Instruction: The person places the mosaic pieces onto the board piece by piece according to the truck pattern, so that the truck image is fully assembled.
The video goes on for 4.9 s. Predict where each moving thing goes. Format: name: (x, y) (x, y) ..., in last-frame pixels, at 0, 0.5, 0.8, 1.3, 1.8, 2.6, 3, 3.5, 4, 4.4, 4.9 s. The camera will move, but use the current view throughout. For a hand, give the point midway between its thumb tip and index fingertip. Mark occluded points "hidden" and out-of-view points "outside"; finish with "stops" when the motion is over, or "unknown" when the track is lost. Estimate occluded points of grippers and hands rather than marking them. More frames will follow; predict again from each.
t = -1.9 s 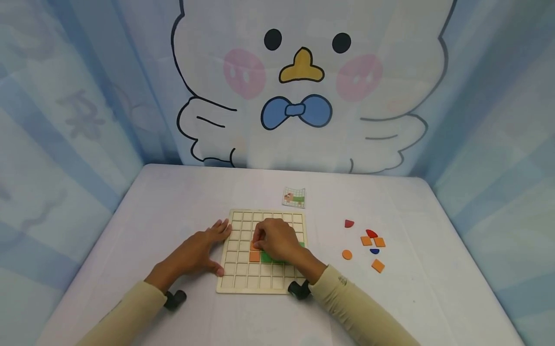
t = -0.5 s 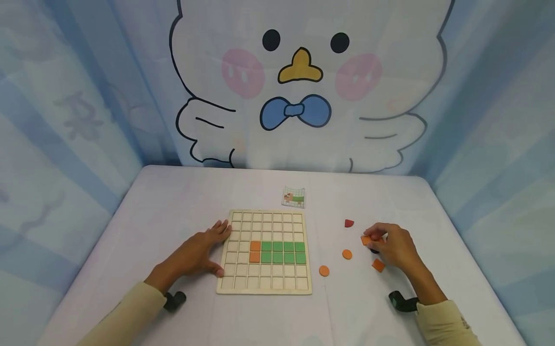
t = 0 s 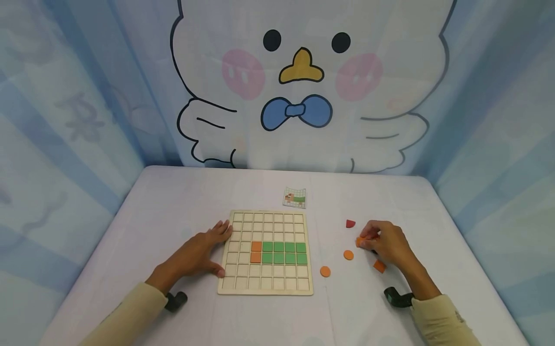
orange square tile: (360, 241) (322, 235) (293, 231) (263, 233) (257, 237) stops
red quarter-circle tile: (373, 234) (373, 234) (373, 234) (373, 234) (373, 234) (373, 234) (373, 234) (373, 234) (372, 233) (371, 229) (356, 234)
right hand: (360, 240) (324, 233) (295, 230) (266, 231) (259, 234) (313, 227) (356, 229) (375, 244) (375, 236) (371, 231) (355, 234)

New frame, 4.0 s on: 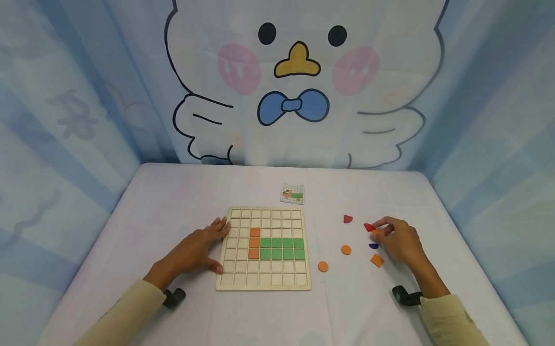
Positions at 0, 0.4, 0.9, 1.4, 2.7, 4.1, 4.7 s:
red quarter-circle tile: (369, 228) (368, 224) (354, 229) (345, 227) (271, 226) (245, 232) (245, 232)
right hand: (373, 231) (369, 226) (353, 229) (345, 225) (275, 225) (281, 220) (343, 210)

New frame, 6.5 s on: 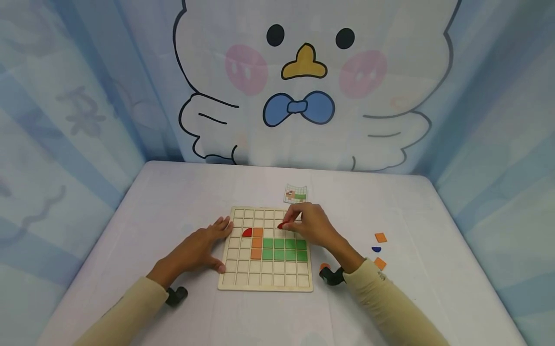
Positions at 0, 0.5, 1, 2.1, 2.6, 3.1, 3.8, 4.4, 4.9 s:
red quarter-circle tile: (282, 225) (244, 234) (234, 240) stops
blue semicircle tile: (376, 249) (376, 249) (376, 249) (376, 249) (376, 249) (375, 249) (369, 247) (366, 248) (326, 235)
right hand: (285, 225) (249, 232) (238, 237) (302, 229) (355, 242) (374, 250) (371, 246) (367, 248) (329, 236)

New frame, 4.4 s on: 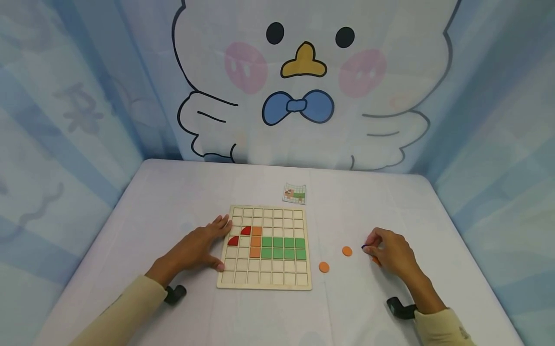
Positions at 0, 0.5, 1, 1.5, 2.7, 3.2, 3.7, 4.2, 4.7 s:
blue semicircle tile: (364, 247) (325, 234) (272, 233) (244, 239) stops
orange square tile: (378, 236) (378, 236) (378, 236) (378, 236) (378, 236) (378, 236) (379, 235) (372, 236) (341, 235)
right hand: (365, 247) (327, 235) (274, 234) (247, 237) (261, 228) (323, 224) (375, 228) (375, 235) (344, 234)

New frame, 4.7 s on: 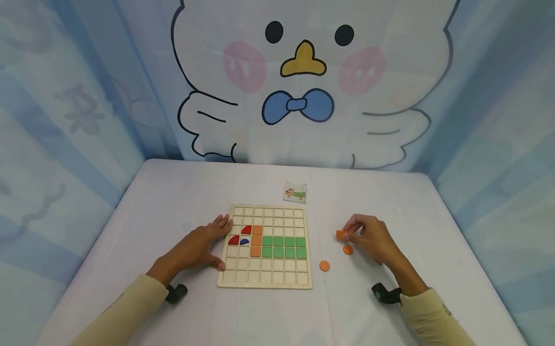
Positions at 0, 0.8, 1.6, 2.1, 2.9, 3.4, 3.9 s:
orange square tile: (342, 235) (255, 248) (244, 250) stops
right hand: (345, 233) (261, 244) (246, 247) (250, 247) (337, 240) (377, 256) (371, 254)

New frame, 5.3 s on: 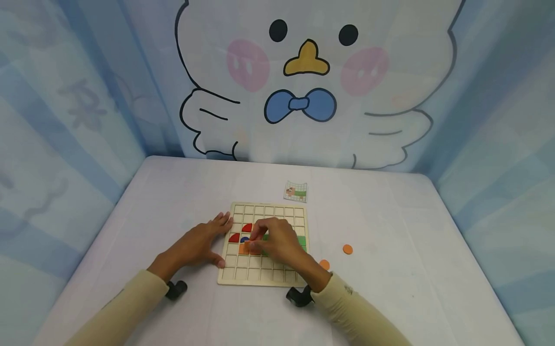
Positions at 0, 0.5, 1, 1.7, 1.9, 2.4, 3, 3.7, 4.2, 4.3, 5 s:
orange square tile: (248, 246) (235, 246) stops
orange round tile: (324, 264) (324, 264) (324, 264) (324, 264) (324, 264) (324, 264) (316, 262) (253, 254) (242, 257) stops
right hand: (253, 242) (238, 241) (236, 245) (256, 238) (278, 236) (321, 253) (316, 258) (253, 250) (244, 254) stops

